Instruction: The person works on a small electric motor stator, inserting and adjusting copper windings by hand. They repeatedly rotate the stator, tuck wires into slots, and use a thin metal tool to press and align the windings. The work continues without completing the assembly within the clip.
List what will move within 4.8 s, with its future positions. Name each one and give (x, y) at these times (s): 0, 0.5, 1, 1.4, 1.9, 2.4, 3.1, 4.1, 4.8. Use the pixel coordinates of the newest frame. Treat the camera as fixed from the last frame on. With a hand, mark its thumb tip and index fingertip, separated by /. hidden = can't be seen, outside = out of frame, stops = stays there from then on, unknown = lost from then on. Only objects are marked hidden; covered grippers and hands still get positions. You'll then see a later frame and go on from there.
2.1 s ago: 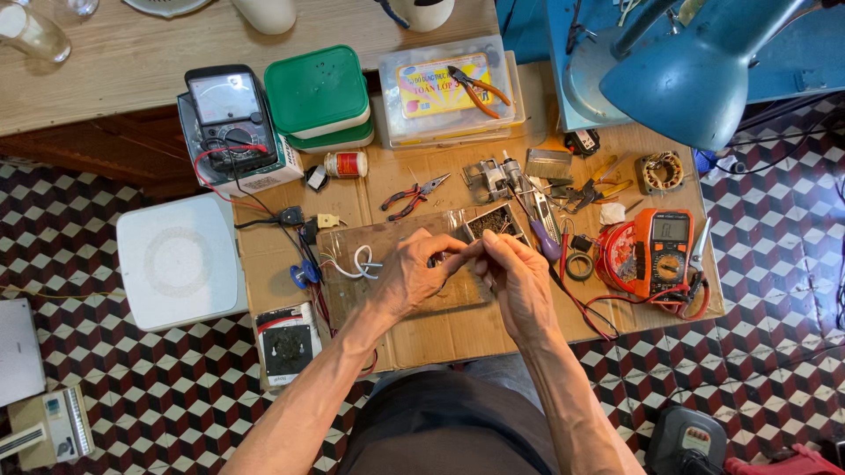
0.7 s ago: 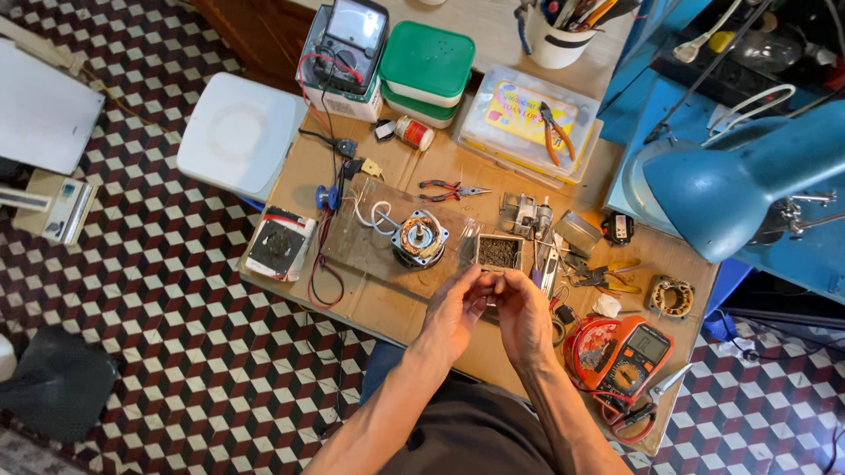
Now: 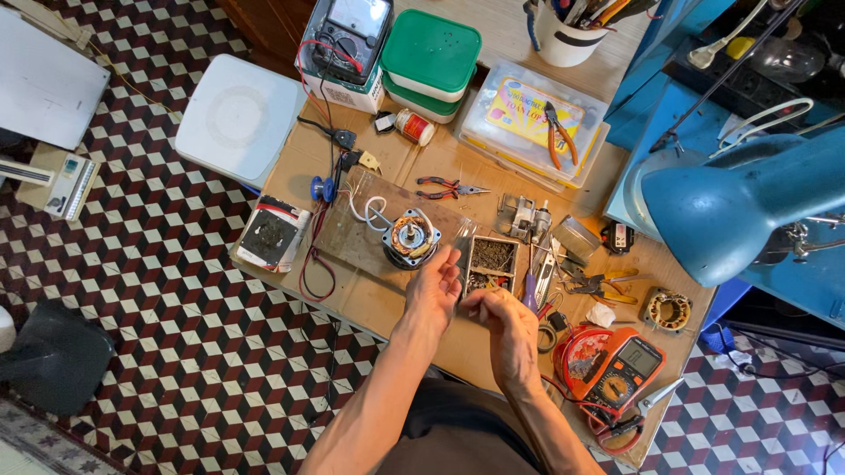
small motor stator with copper windings: (412, 237) (412, 237) (418, 233) (421, 232) (434, 215) (429, 206) (433, 204) (427, 202) (445, 200)
thin metal wire tool: (463, 302) (493, 289) (491, 289) (477, 274) (462, 258) (450, 245) stops
left hand: (447, 248)/(447, 253) (442, 250)/(445, 253) (437, 250)/(405, 205) (433, 253)/(405, 209) (435, 252)/(413, 214) (435, 245)/(432, 227) (438, 246)/(431, 230) (441, 246)/(433, 238) (443, 246)/(437, 233)
right hand: (493, 298)/(483, 313) (525, 290)/(505, 299) (530, 290)/(513, 303) (529, 276)/(523, 284) (478, 263)/(479, 238) (459, 248)/(460, 250) (451, 241)/(454, 244) (458, 247)/(457, 253) (456, 244)/(459, 250)

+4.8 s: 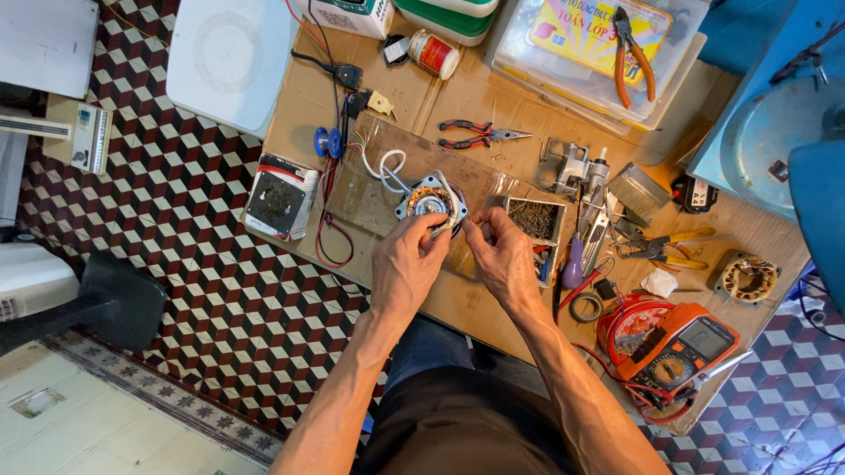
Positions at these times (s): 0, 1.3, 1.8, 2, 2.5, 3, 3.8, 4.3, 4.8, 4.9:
thin metal wire tool: (462, 223) (459, 227) (455, 224) (458, 222) (456, 218) (459, 221) (482, 231) (472, 221) (495, 226) (494, 229)
left hand: (448, 234)/(441, 217) (449, 236)/(439, 221) (448, 235)/(437, 224) (448, 235)/(438, 226) (447, 238)/(438, 227) (448, 238)/(438, 227) (450, 236)/(436, 234) (451, 237)/(442, 229) (453, 243)/(411, 203) (462, 242)/(411, 188)
right hand: (467, 225)/(472, 230) (464, 232)/(468, 231) (461, 224)/(464, 227) (464, 225)/(468, 224) (462, 218)/(468, 215) (466, 221)/(474, 220) (494, 230)/(495, 227) (487, 221)/(492, 219) (511, 226)/(512, 227) (508, 233)/(507, 233)

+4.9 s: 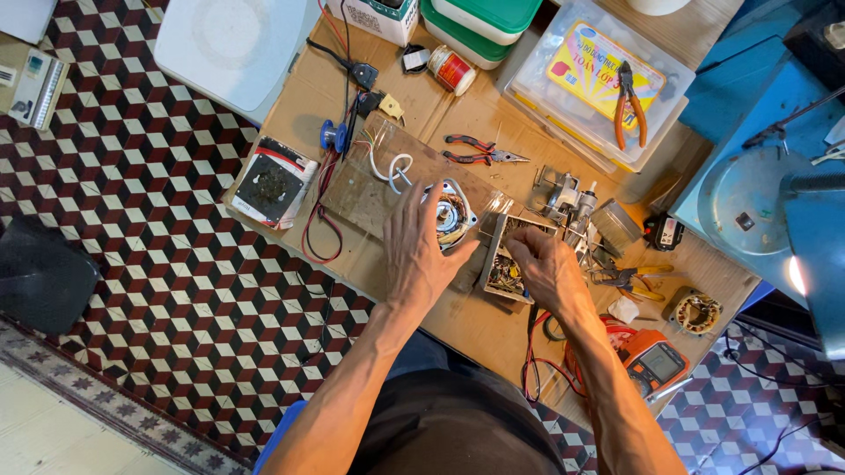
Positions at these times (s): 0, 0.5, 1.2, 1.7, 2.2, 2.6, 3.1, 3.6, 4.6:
thin metal wire tool: (499, 237) (510, 233) (488, 242) (482, 237) (476, 231) (481, 222) stops
left hand: (470, 246)/(434, 186) (469, 237)/(444, 181) stops
right hand: (513, 243)/(510, 243) (525, 233)/(524, 234) (497, 243)/(497, 244) (509, 246)/(507, 218) (481, 232)/(481, 236) (482, 224)/(490, 223) (482, 226)/(486, 220) stops

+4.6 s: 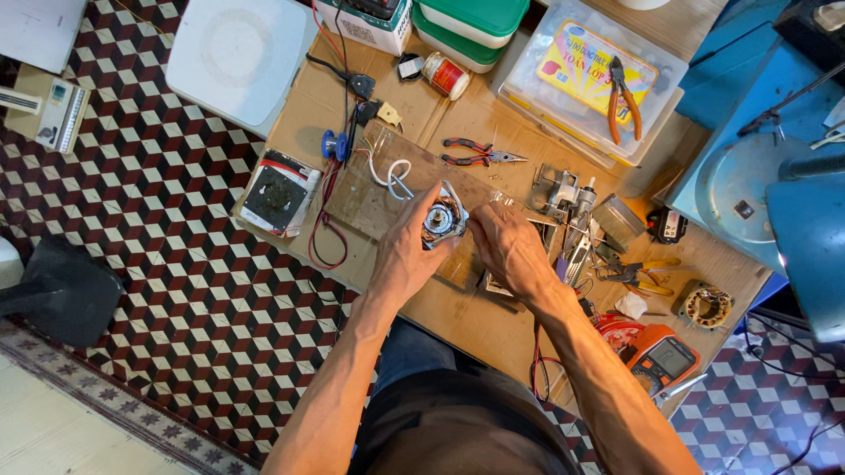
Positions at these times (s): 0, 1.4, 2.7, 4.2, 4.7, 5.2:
thin metal wire tool: (469, 220) (462, 226) (455, 239) stops
right hand: (471, 224)/(476, 220) (467, 229)/(473, 234) (457, 252)/(456, 249) (464, 236)/(462, 249) (470, 236)/(468, 250) (464, 236)/(461, 250)

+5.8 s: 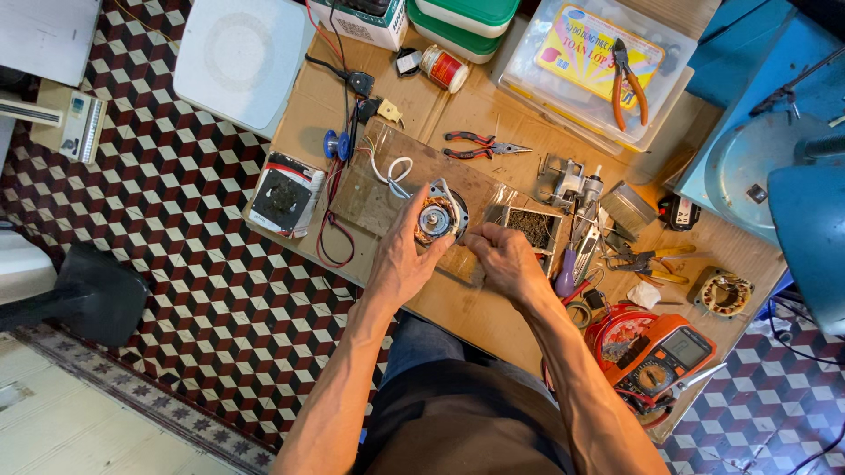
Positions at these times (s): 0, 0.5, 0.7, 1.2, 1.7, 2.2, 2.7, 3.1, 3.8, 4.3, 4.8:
thin metal wire tool: (462, 237) (461, 236) (460, 236) (464, 241) (459, 238) (458, 239) (457, 240) (458, 240) (454, 243) (444, 248) (438, 265)
left hand: (449, 240)/(421, 184) (450, 242)/(422, 183) (449, 242)/(422, 182) (447, 242)/(421, 186) (448, 240)/(418, 185) (447, 241)/(416, 186) (445, 240)/(415, 185) (443, 241)/(413, 185) (444, 241)/(415, 186) (438, 243)/(412, 192) (387, 258)/(401, 159)
right hand: (470, 238)/(463, 242) (470, 233)/(464, 240) (468, 232)/(462, 241) (475, 239)/(470, 250) (464, 237)/(475, 258) (461, 234)/(468, 259) (464, 240)/(458, 251) (461, 238)/(459, 251) (460, 242)/(453, 253) (449, 244)/(443, 256) (450, 271)/(441, 273)

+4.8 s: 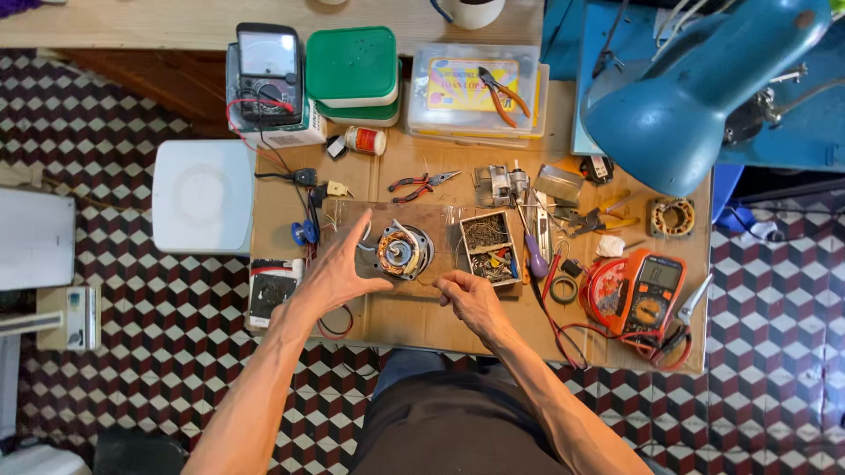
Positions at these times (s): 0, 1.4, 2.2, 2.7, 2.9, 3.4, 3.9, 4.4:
thin metal wire tool: (429, 282) (477, 288) (572, 285) (473, 346) (498, 340) (458, 310) (435, 273) (427, 275)
left hand: (386, 292)/(364, 214) (407, 285)/(378, 233) (503, 356)/(513, 357) (460, 354)/(462, 356) (492, 352)/(487, 351) (450, 310)/(451, 321) (410, 278)/(402, 268) (414, 275)/(402, 260)
right hand: (440, 282)/(435, 288) (484, 291)/(485, 291) (595, 288)/(584, 294) (561, 289)/(568, 290) (517, 316)/(504, 300) (466, 312)/(463, 310) (446, 257)/(445, 263) (439, 263)/(437, 269)

